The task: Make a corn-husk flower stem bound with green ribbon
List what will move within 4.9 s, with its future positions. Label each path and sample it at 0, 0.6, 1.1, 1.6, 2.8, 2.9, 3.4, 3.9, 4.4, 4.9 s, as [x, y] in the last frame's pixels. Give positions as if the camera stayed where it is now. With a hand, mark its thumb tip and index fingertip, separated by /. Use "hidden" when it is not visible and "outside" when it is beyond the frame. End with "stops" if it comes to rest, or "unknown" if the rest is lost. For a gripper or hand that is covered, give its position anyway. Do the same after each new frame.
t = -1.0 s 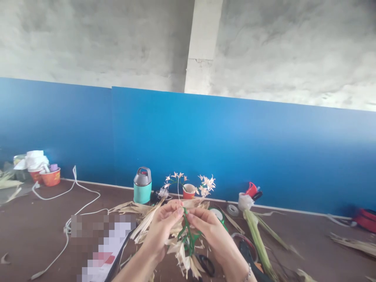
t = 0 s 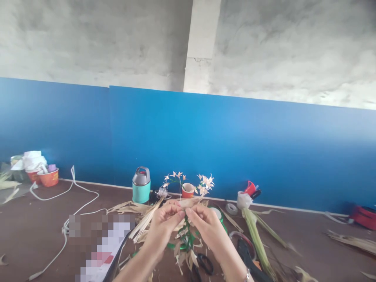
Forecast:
corn-husk flower sprig with green stem: [187, 241] [186, 222] [188, 232] [183, 216] [188, 235] [189, 236] [190, 238] [183, 240] [181, 242] [183, 249]
green ribbon: [222, 224] [225, 232] [220, 219] [224, 230] [220, 223] [220, 223] [218, 223] [221, 227] [220, 226] [219, 217]
left hand: [185, 210]/[184, 217] [184, 212]/[184, 218] [186, 212]/[185, 218] [180, 206]/[179, 212] [183, 208]/[184, 210] [183, 208]/[185, 211] [183, 208]/[187, 213] [184, 208]/[186, 211] [184, 209]/[185, 215] [193, 217]/[189, 229]
right hand: [188, 208]/[190, 223] [193, 215]/[189, 218] [192, 214]/[190, 220] [185, 216]/[187, 211] [186, 215]/[187, 227] [186, 217]/[187, 228] [183, 217]/[182, 229] [185, 213]/[184, 221] [187, 214]/[188, 224] [187, 211]/[187, 222]

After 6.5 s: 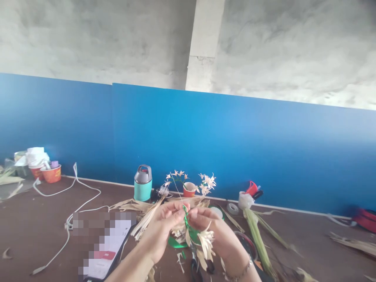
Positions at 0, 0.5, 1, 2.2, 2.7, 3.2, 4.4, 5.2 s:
corn-husk flower sprig with green stem: [194, 234] [189, 244] [189, 243] [186, 239] [190, 245] [189, 250] stops
black hot glue gun: [252, 259] [252, 259] [252, 259] [252, 259] [247, 261] hidden [219, 241] [225, 235]
green ribbon: [219, 215] [192, 236] [195, 234] [204, 233] [217, 234] [214, 234] [217, 219] [212, 234]
left hand: [187, 209]/[188, 214] [195, 217]/[194, 222] [193, 221]/[191, 222] [192, 219]/[188, 221] [190, 221]/[188, 227] [193, 225]/[191, 231] stops
right hand: [193, 211]/[189, 220] [190, 213]/[187, 216] [192, 211]/[192, 219] [198, 204]/[194, 209] outside/[252, 258] unknown

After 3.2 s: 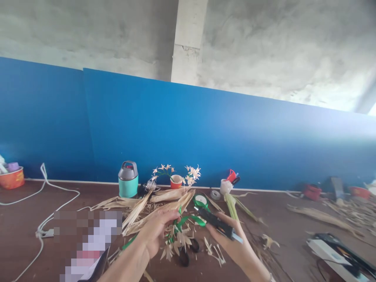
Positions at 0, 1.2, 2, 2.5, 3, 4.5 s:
corn-husk flower sprig with green stem: [176, 237] [178, 238] [177, 238] [178, 240] [179, 245] [177, 231]
black hot glue gun: hidden [203, 224] [207, 218] [226, 234] [233, 238] [233, 238]
green ribbon: [199, 219] [200, 206] [197, 220] [202, 219] [200, 219] [201, 204]

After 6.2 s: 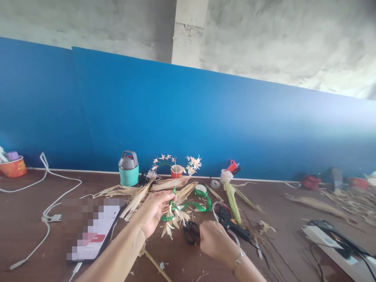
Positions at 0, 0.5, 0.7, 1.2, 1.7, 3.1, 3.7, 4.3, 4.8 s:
corn-husk flower sprig with green stem: [174, 214] [177, 224] [178, 227] [178, 231] [178, 231] [180, 241] [179, 244] [179, 243] [179, 241]
left hand: [175, 194]/[174, 198] [178, 202]/[178, 204] [181, 206]/[179, 207] [183, 210]/[181, 209] [184, 210]/[182, 210] [186, 218]/[184, 217] [184, 222]/[183, 221] [185, 220]/[183, 222] [185, 217]/[182, 219]
right hand: [208, 242]/[203, 242] [208, 201]/[206, 203] [197, 199]/[196, 202] [195, 199]/[194, 204] [196, 200]/[195, 206] [199, 208]/[196, 214] [198, 211]/[198, 218] [198, 207]/[195, 213] [200, 206]/[194, 213]

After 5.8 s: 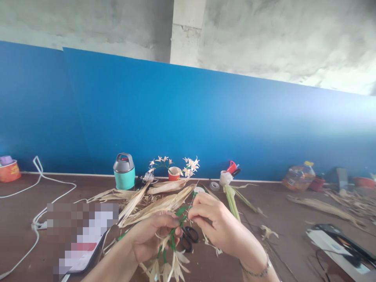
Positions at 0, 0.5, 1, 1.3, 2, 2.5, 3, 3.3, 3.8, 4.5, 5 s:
corn-husk flower sprig with green stem: [170, 250] [171, 250] [174, 252] [175, 260] [174, 245] [176, 230] [169, 212] [169, 207] [165, 200] [159, 193] [161, 192]
left hand: [179, 224]/[177, 223] [181, 221]/[178, 223] [180, 226]/[177, 226] [179, 233]/[178, 226] [178, 221]/[176, 220] [182, 214]/[180, 218] [173, 211]/[178, 215] [174, 210]/[180, 210] [169, 210]/[173, 216] [167, 207]/[174, 206] [164, 207]/[172, 209]
right hand: [199, 215]/[192, 228] [197, 213]/[192, 227] [195, 210]/[189, 220] [197, 202]/[192, 208] [186, 211]/[180, 211] [185, 213]/[183, 216] [183, 210]/[180, 216] [182, 208]/[176, 212] [179, 210]/[174, 214] [177, 206]/[173, 209] [175, 206]/[171, 214]

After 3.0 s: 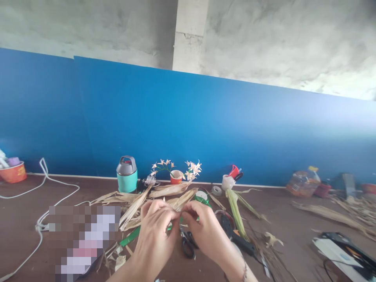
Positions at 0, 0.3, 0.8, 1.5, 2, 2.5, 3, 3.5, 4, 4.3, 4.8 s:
corn-husk flower sprig with green stem: [172, 215] [172, 211] [167, 203] [162, 197] [164, 195] [159, 194] [161, 194] [165, 191] [161, 192] [155, 182] [178, 195]
left hand: [175, 215]/[180, 219] [176, 214]/[182, 214] [171, 214]/[176, 220] [170, 211]/[176, 210] [167, 210]/[175, 212] [167, 208]/[172, 215] [171, 207]/[176, 210] [181, 208]/[184, 206] [175, 208]/[177, 211] [169, 197]/[169, 200] [184, 214]/[182, 221]
right hand: [186, 214]/[183, 220] [184, 212]/[179, 216] [181, 214]/[176, 218] [180, 209]/[176, 213] [177, 210]/[174, 218] [177, 214]/[176, 212] [178, 210]/[179, 215] [186, 202]/[187, 207] [182, 218]/[175, 214] [187, 205]/[180, 193] [181, 208]/[184, 222]

